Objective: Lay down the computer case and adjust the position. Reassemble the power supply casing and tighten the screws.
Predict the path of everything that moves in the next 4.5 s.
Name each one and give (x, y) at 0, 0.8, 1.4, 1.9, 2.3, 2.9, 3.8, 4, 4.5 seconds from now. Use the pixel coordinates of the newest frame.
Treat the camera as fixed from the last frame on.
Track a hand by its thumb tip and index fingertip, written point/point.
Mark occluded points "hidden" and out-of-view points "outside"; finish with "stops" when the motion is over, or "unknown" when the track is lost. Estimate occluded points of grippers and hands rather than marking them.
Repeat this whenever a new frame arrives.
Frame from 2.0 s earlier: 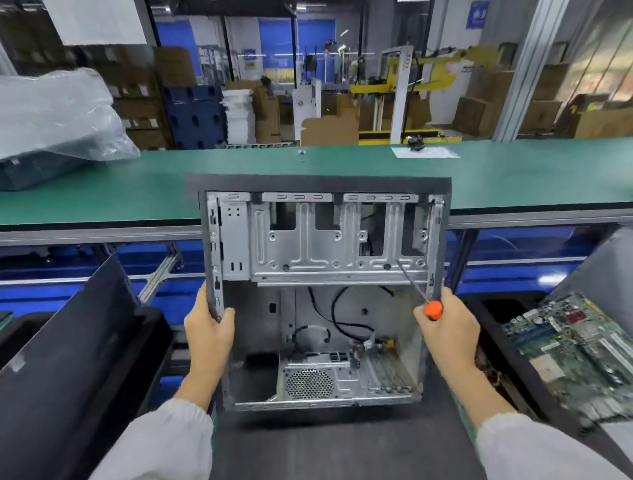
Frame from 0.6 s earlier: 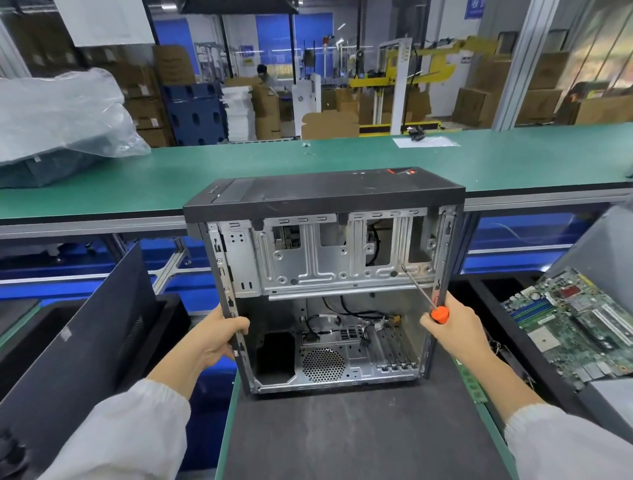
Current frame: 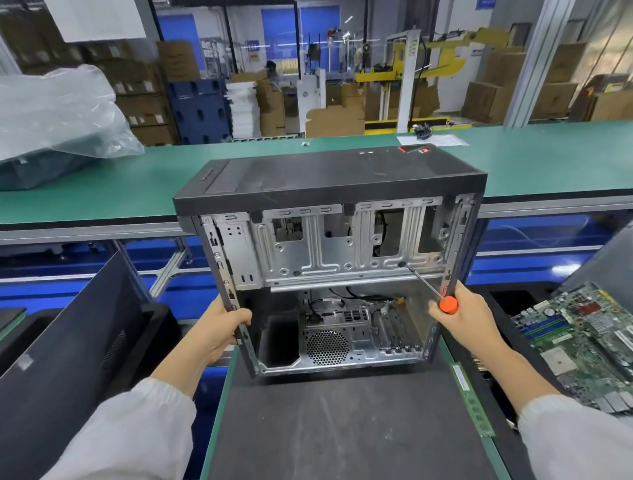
open black computer case: (332, 259) (330, 272) stops
orange and black screwdriver: (444, 301) (444, 320) (451, 416) (623, 457) outside outside (544, 469) outside outside
gray power supply with cables: outside outside outside outside outside outside (456, 392) (368, 440) (336, 473)
left hand: (248, 321)/(243, 310) (259, 329)/(252, 312) (314, 365)/(303, 393) (574, 438)/(592, 461) outside outside (445, 361)/(452, 402) (364, 401)/(382, 433) (298, 472)/outside
right hand: (427, 305)/(439, 301) (428, 313)/(446, 318) (451, 410)/(472, 440) (617, 453)/outside outside outside outside/(552, 421) outside outside

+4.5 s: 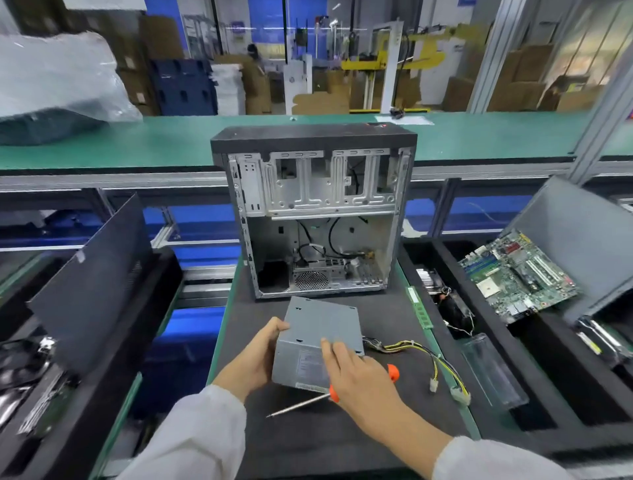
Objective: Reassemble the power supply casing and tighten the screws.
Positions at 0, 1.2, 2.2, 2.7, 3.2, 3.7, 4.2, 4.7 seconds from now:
orange and black screwdriver: (333, 393) (366, 325) (317, 275) (395, 319) (408, 319) (398, 309) (362, 293) (334, 258)
gray power supply with cables: (316, 343) (321, 334) (279, 260) (334, 334) (369, 339) (351, 347) stops
left hand: (291, 326)/(304, 337) (283, 319)/(300, 328) (299, 298)/(248, 229) (389, 365)/(376, 312) (300, 303)/(300, 300) (290, 322)/(293, 322) (306, 303)/(307, 270) (298, 297)/(292, 304)
right hand: (346, 408)/(334, 359) (336, 343)/(340, 314) (283, 259)/(292, 290) (368, 303)/(375, 335) (381, 319)/(410, 332) (378, 317)/(384, 322) (362, 302)/(369, 292) (330, 237)/(343, 225)

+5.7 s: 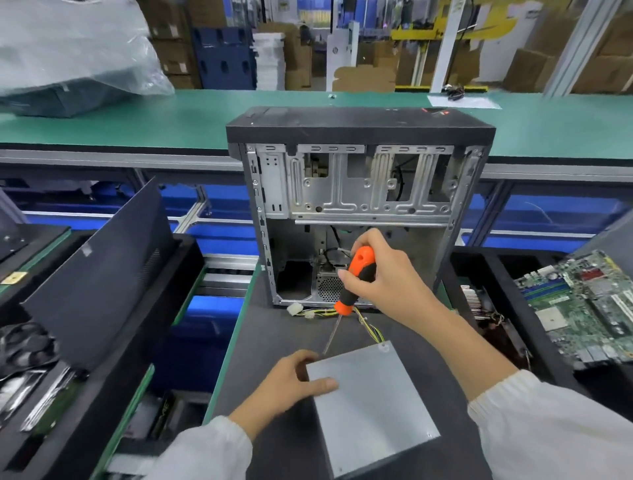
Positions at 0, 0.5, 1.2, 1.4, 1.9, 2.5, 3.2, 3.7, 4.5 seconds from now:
orange and black screwdriver: (344, 306) (344, 292) (342, 288) (339, 291) (332, 292) (340, 290) (335, 291) (334, 292) (325, 293)
gray power supply with cables: (372, 408) (358, 383) stops
left hand: (336, 386)/(325, 361) (343, 338)/(343, 331) (341, 335)/(341, 323) (339, 340)/(336, 328) (338, 345)/(327, 332) (326, 340)/(318, 317) (330, 345)/(330, 327) (330, 345)/(332, 330) (329, 332)/(331, 313)
right hand: (335, 272)/(353, 255) (335, 267)/(352, 250) (333, 264)/(349, 245) (327, 265)/(343, 248) (311, 263)/(340, 244) (336, 257)/(356, 250) (326, 257)/(339, 248) (323, 258)/(338, 247) (327, 282)/(311, 277)

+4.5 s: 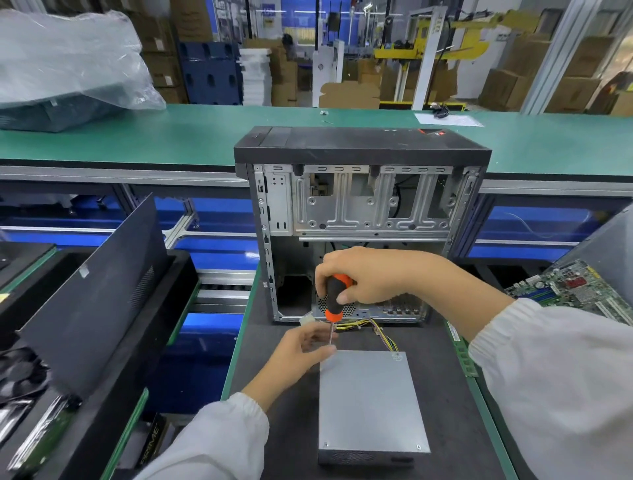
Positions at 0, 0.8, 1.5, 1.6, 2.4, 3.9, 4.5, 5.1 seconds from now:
left hand: (334, 349)/(336, 329) (336, 316)/(343, 310) (345, 320)/(350, 307) (343, 319)/(349, 306) (342, 318)/(349, 306) (344, 317)/(353, 310) stops
right hand: (336, 300)/(320, 295) (321, 273)/(333, 276) (321, 274)/(344, 270) (328, 286)/(331, 276) (338, 293)/(313, 283) (307, 276)/(336, 268) (306, 271)/(346, 264) (307, 273)/(338, 270)

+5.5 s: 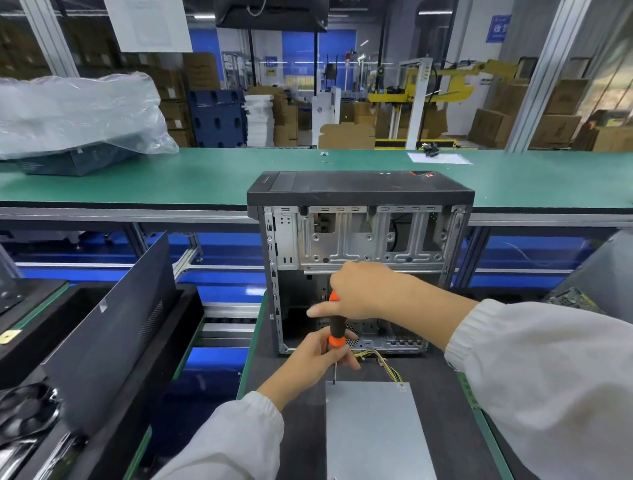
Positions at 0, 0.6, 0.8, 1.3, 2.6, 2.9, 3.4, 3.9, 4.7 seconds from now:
right hand: (310, 311)/(351, 299) (307, 301)/(347, 296) (344, 312)/(326, 304) (346, 314)/(327, 305) (327, 325)/(333, 295) (336, 307)/(339, 298) (323, 303)/(345, 298) (308, 305)/(355, 299) (342, 305)/(346, 298)

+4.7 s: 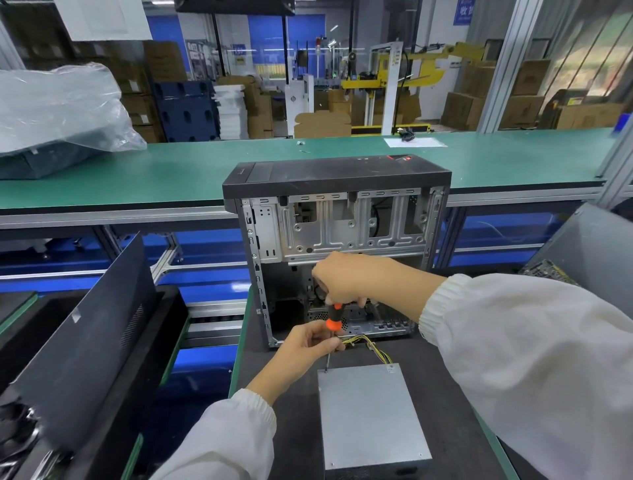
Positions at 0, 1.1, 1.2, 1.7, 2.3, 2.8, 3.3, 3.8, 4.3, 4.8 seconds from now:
orange and black screwdriver: (334, 324) (385, 296) (407, 296) (424, 323) (426, 330) (415, 327) (408, 324) (410, 326) (401, 324) (406, 325)
left hand: (340, 339)/(345, 332) (358, 349)/(372, 347) (352, 345)/(371, 345) (364, 352)/(380, 353) (369, 360)/(385, 357) (372, 364)/(389, 359) (373, 365)/(388, 359) (395, 358)/(402, 349) (396, 354)/(404, 361) (396, 354)/(400, 364)
right hand: (329, 294)/(332, 286) (378, 257)/(395, 263) (398, 258)/(415, 266) (419, 286)/(433, 294) (422, 293)/(436, 299) (399, 290)/(421, 290) (385, 292)/(409, 284) (427, 303)/(403, 308) (378, 288)/(400, 281) (378, 295)/(420, 290)

